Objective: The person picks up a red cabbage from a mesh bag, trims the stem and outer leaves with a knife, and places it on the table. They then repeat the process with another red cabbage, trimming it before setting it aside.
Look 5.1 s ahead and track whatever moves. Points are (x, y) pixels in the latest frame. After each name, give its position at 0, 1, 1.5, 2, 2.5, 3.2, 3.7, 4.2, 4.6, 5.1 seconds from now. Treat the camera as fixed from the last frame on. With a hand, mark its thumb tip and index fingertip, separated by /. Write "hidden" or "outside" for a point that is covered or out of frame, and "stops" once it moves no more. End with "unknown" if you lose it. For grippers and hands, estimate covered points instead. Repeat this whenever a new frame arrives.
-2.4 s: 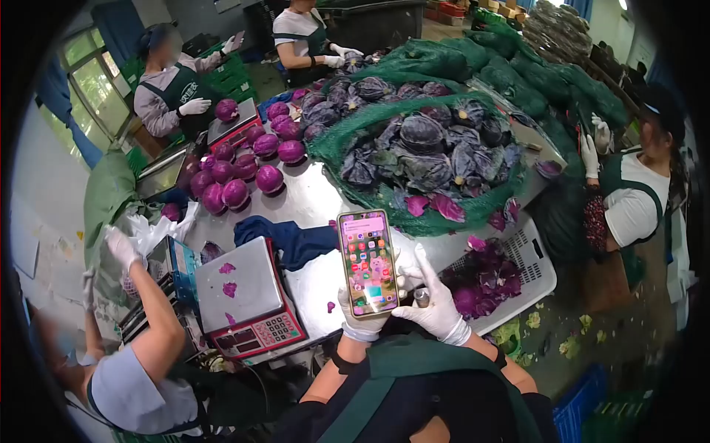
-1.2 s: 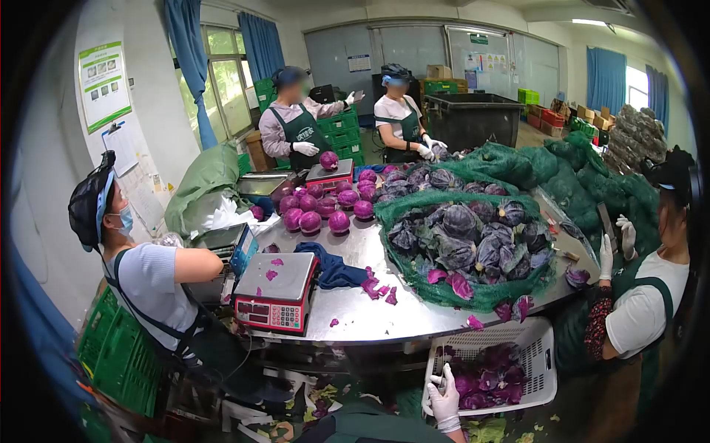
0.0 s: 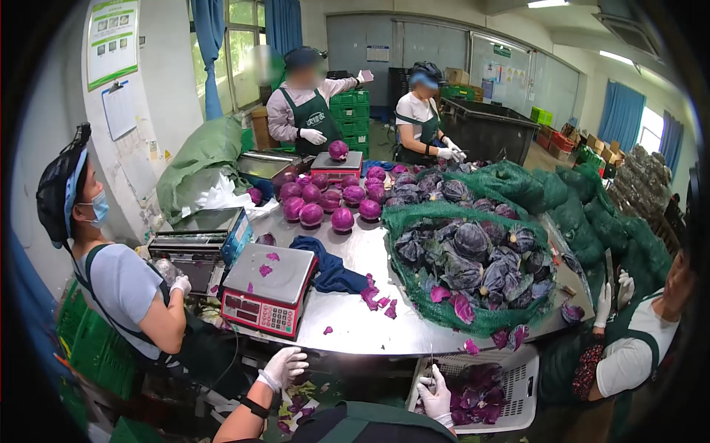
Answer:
knife: (430, 371) (420, 328) (419, 327) (454, 320) (495, 229) (481, 236) (441, 272) (445, 277) (441, 294) (433, 294)
round red cabbage: (470, 239) (470, 239) (470, 239) (470, 239) (470, 239) (461, 239) (428, 279) (391, 299) (385, 300) (397, 303)
left hand: (291, 349)/(298, 350) (299, 261)/(313, 242) (345, 266)/(359, 250) (376, 278)/(366, 260) (458, 256)/(459, 242) (456, 253)/(451, 233) (416, 277)/(414, 275) (391, 305)/(395, 277) (380, 307)/(384, 281) (390, 314)/(398, 285)
right hand: (417, 387)/(435, 367) (410, 340)/(430, 322) (412, 340)/(433, 321) (447, 324)/(457, 314) (481, 235)/(499, 232) (472, 241)/(479, 242) (430, 287)/(451, 269) (438, 295)/(442, 283) (438, 307)/(454, 288) (413, 285)/(419, 286)

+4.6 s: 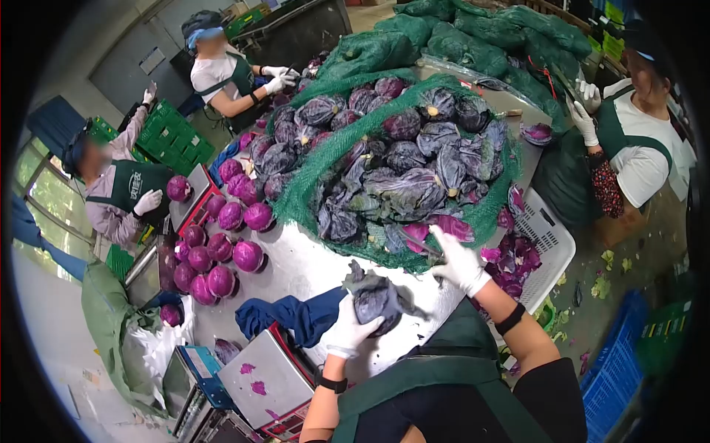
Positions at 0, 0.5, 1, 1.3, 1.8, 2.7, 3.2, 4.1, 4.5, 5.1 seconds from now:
knife: (425, 249) (419, 259) (412, 269) (418, 278) (399, 278) (471, 268) (509, 261) (419, 299) (416, 300) hidden
round red cabbage: (376, 306) (390, 295) (384, 301) (377, 300) (384, 301) (371, 308) (385, 320) (397, 306) (401, 314) (400, 322)
left hand: (383, 322)/(356, 291) (399, 317)/(374, 283) (395, 323)/(364, 289) (382, 321)/(357, 288) (392, 325)/(365, 291) (378, 320)/(357, 281) (396, 341)/(370, 308) (410, 325)/(374, 296) (413, 334)/(380, 302) (416, 338)/(387, 304)
right hand: (435, 266)/(432, 232) (384, 262)/(389, 255) (412, 293)/(415, 263) (414, 299)/(414, 285) (398, 297)/(397, 285) (430, 288)/(416, 272) (510, 269)/(508, 252) (426, 306)/(429, 303) (424, 313)/(423, 304) (409, 321)/(405, 301)

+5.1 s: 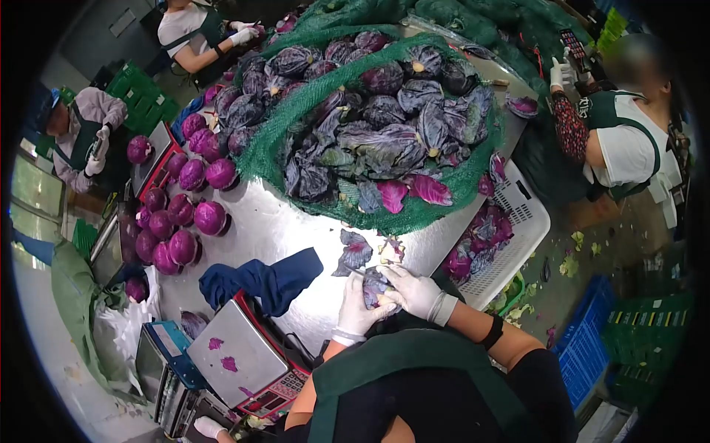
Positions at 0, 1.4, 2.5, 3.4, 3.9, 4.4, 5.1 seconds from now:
knife: hidden hidden (401, 240) (383, 262) (361, 269) (364, 261) (368, 251)
round red cabbage: (376, 290) (368, 277) (349, 289) (354, 291) (362, 286) (370, 298) (352, 303)
left hand: (393, 308)/(362, 270) (373, 285)/(344, 259) (357, 303)/(324, 275) (363, 314)/(331, 275) (376, 292)/(343, 273) (381, 316)/(362, 277) (359, 315)/(336, 283)
right hand: (387, 289)/(383, 268) (386, 272)/(383, 253) (404, 257)/(406, 234) (379, 278)/(385, 267) (379, 280)/(386, 274) (373, 297)/(378, 282) (368, 264)/(373, 261)

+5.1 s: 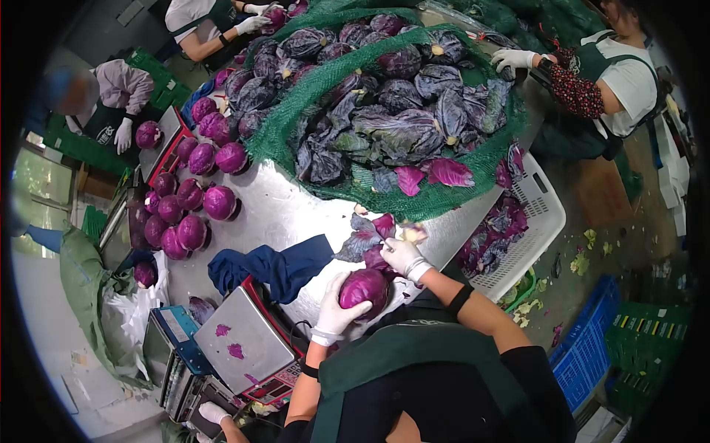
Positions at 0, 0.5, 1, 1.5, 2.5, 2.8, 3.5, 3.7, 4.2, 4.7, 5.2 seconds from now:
knife: (380, 239) (384, 242) (425, 224) (385, 236) (455, 218) (404, 243) (426, 234) hidden hidden hidden (443, 202)
round red cabbage: (363, 293) (361, 268) (347, 265) (358, 264) (310, 267) (338, 272) (267, 243) (199, 217) stops
leafy red cabbage: (412, 135) (412, 135) (412, 135) (412, 135) (412, 135) (412, 135) (412, 135) (412, 135) (412, 135) (398, 142) (410, 195)
left hand: (369, 306)/(347, 272) (377, 291)/(340, 256) (315, 273)/(334, 253) (355, 282)/(312, 254) (319, 265)/(340, 246) (323, 267)/(340, 253) (270, 260)/(295, 232) (243, 253)/(262, 228) (320, 187)/(326, 181) (374, 173)/(371, 163) (396, 184)/(392, 161)
right hand: (380, 253)/(385, 250) (387, 266)/(397, 262) (428, 249)/(433, 239) (380, 266)/(381, 258) (443, 244)/(450, 246) (396, 258)/(390, 232) (422, 256)/(419, 254) (386, 258)/(378, 241) (479, 253)/(479, 235) (416, 157)/(421, 126) (426, 222)/(437, 199)

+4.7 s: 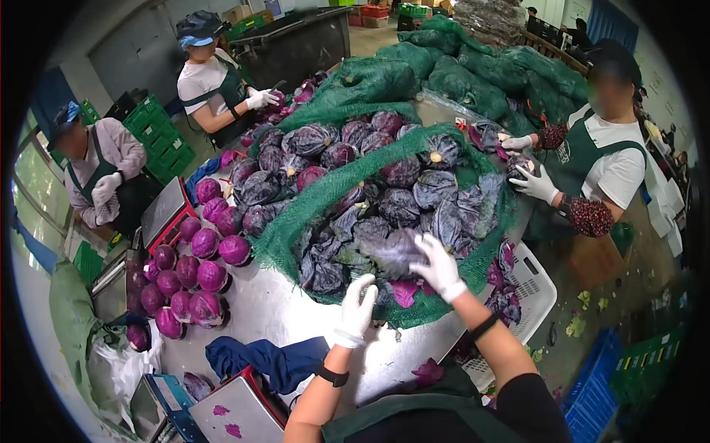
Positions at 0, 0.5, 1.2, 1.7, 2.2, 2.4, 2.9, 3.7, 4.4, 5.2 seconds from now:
knife: hidden (437, 310) (380, 348) (394, 351) (407, 353) (411, 353) (421, 354) (436, 355) (421, 354) (396, 353)
leafy red cabbage: (396, 253) (406, 302) (379, 363) (378, 364) (394, 360) (393, 361) (372, 378) (370, 385) (368, 394) (364, 375)
left hand: (373, 289)/(371, 278) (393, 298)/(391, 275) (390, 377)/(379, 348) (389, 388)/(357, 353) (404, 382)/(380, 348) (404, 383)/(381, 348) (377, 396)/(357, 367) (375, 405)/(343, 377) (374, 408)/(345, 382) (355, 399)/(327, 362)
right hand: (413, 271)/(419, 241) (420, 330)/(431, 306) (393, 370)/(391, 344) (467, 327)/(474, 312) (422, 372)/(424, 367) (415, 371)/(419, 363) (437, 354)/(434, 339) (429, 353)/(431, 346) (418, 364)/(420, 355) (393, 389)/(395, 357)

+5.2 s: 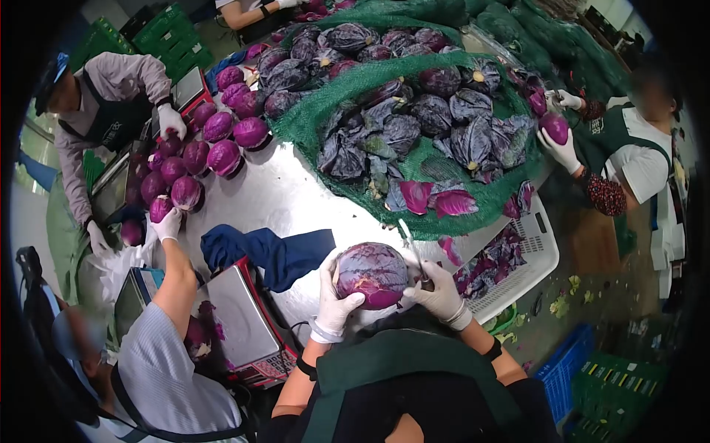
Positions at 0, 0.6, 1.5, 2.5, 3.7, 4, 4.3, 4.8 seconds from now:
knife: (414, 253) (393, 253) (404, 257) hidden (438, 237) (408, 254) (445, 275) (489, 307)
leafy red cabbage: (372, 276) (384, 263) (381, 273) (383, 271) (374, 276) (381, 277) (428, 269) hidden
peeled bright purple cabbage: (162, 209) (162, 209) (162, 209) (162, 209) (162, 209) (162, 209) (162, 209) (284, 263)
left hand: (365, 296)/(337, 251) (399, 278)/(368, 243) (384, 291)/(362, 249) (388, 293)/(362, 252) (371, 298)/(349, 258) (379, 298)/(357, 255) (408, 297)/(404, 259) (291, 277)/(254, 252)
right hand: (403, 293)/(411, 258) (403, 271)/(411, 270) (409, 274)/(411, 269) (418, 293)/(425, 287) (427, 250)/(425, 250) (391, 282)/(402, 248) (447, 263)/(432, 257) (504, 288)/(491, 285)

